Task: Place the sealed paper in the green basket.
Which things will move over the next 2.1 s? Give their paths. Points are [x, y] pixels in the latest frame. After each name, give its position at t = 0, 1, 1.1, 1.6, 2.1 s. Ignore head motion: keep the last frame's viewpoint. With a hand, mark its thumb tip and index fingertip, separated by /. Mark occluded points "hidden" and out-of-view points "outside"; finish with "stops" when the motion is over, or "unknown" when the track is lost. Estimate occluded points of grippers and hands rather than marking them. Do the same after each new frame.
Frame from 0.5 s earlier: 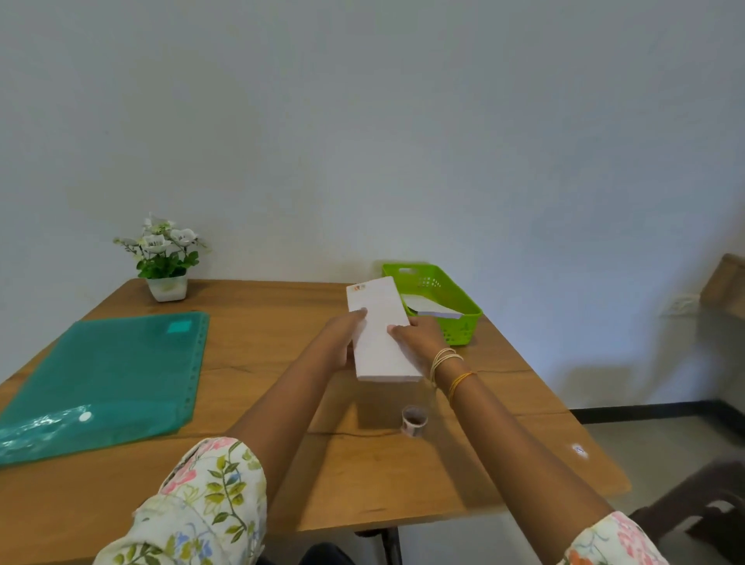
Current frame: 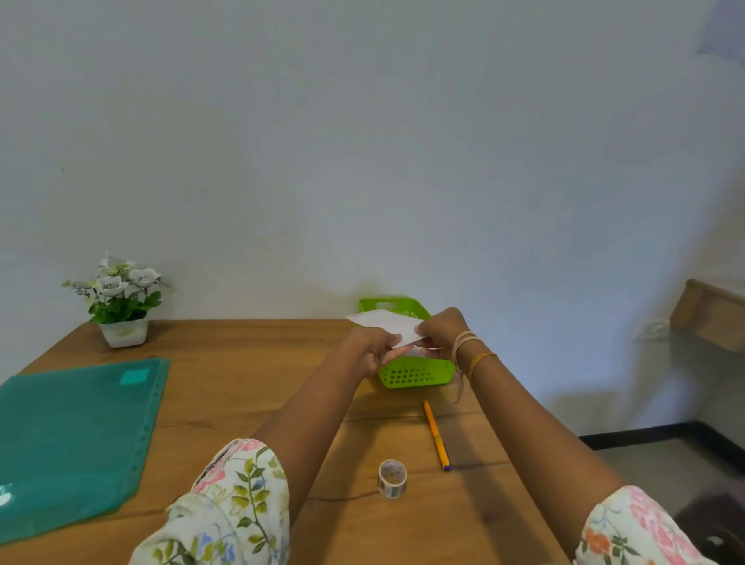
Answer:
folded white paper: [389, 325] [399, 341] [402, 343] [408, 347] [408, 347]
small tape roll: [392, 478] [392, 478] [392, 478] [392, 478] [401, 421]
left hand: [401, 345]/[402, 339] [396, 358]/[383, 348] [395, 361]/[380, 351] [406, 487]/[403, 443] [417, 428]/[407, 412]
right hand: [417, 333]/[421, 328] [419, 345]/[427, 337] [428, 343]/[436, 339] [436, 439]/[443, 435] [430, 436]/[435, 446]

